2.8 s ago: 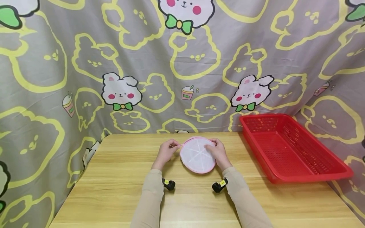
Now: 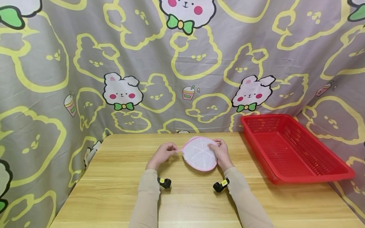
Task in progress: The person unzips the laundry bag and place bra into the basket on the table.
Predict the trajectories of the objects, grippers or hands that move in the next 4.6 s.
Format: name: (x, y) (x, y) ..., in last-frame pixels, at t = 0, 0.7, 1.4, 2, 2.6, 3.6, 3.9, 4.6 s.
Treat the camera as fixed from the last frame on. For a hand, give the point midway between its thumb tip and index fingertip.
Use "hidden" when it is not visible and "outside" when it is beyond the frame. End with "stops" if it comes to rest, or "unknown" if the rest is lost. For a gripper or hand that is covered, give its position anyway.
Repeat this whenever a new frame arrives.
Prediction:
left hand: (178, 153) (179, 154) (181, 157) (180, 153) (179, 150) (178, 150) (178, 147) (186, 140)
right hand: (212, 144) (212, 144) (212, 143) (213, 143) (212, 142) (220, 139) (223, 138) (224, 142)

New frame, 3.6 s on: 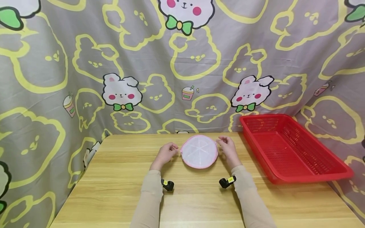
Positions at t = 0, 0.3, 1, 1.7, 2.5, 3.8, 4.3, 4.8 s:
left hand: (178, 151) (178, 148) (185, 140) (208, 152) (210, 162) (204, 156) (199, 148) (193, 144)
right hand: (219, 139) (222, 139) (223, 142) (219, 145) (216, 148) stops

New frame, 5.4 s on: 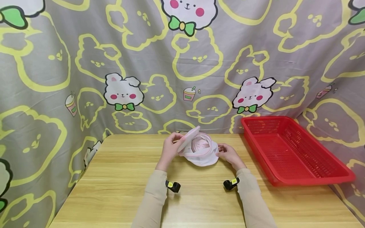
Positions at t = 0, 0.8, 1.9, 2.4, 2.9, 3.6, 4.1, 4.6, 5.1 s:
left hand: (185, 138) (171, 132) (157, 136) (156, 141) (153, 145) (148, 146) (147, 138) (163, 132) (179, 147)

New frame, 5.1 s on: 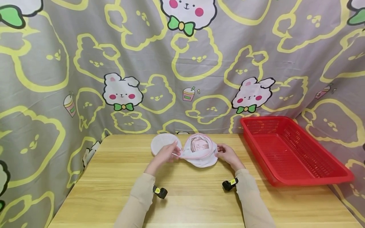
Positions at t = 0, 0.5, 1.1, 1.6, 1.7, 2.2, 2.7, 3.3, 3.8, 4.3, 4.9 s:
left hand: (178, 147) (183, 157) stops
right hand: (216, 151) (216, 151) (216, 151) (217, 151) (217, 151) (216, 150) (218, 142) (210, 135) (201, 135) (194, 139) (198, 144)

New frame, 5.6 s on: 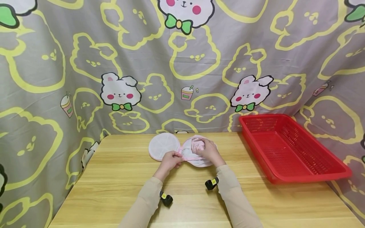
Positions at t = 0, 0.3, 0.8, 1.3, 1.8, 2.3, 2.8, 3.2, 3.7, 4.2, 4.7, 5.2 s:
pink satin bra: (198, 146) (198, 146) (199, 146) (199, 144) (198, 141) (198, 140) (199, 140) (202, 138) (205, 137) (209, 136) (212, 133) (214, 131)
right hand: (199, 146) (200, 147) (203, 147) (202, 145) (202, 142) (201, 140) (202, 138) (206, 135) (210, 132) (214, 129) (218, 126) (219, 124)

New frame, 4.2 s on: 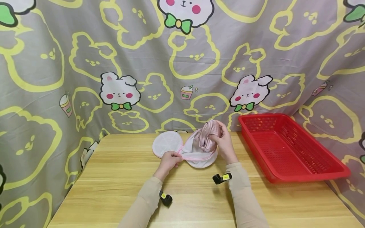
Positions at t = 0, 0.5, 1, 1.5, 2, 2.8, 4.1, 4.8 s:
pink satin bra: (209, 136) (211, 133) (213, 131) (217, 129) (217, 125) (219, 118) (239, 102) (253, 95)
right hand: (213, 129) (217, 126) (218, 124) (223, 122) (223, 118) (223, 110) (245, 93) (262, 85)

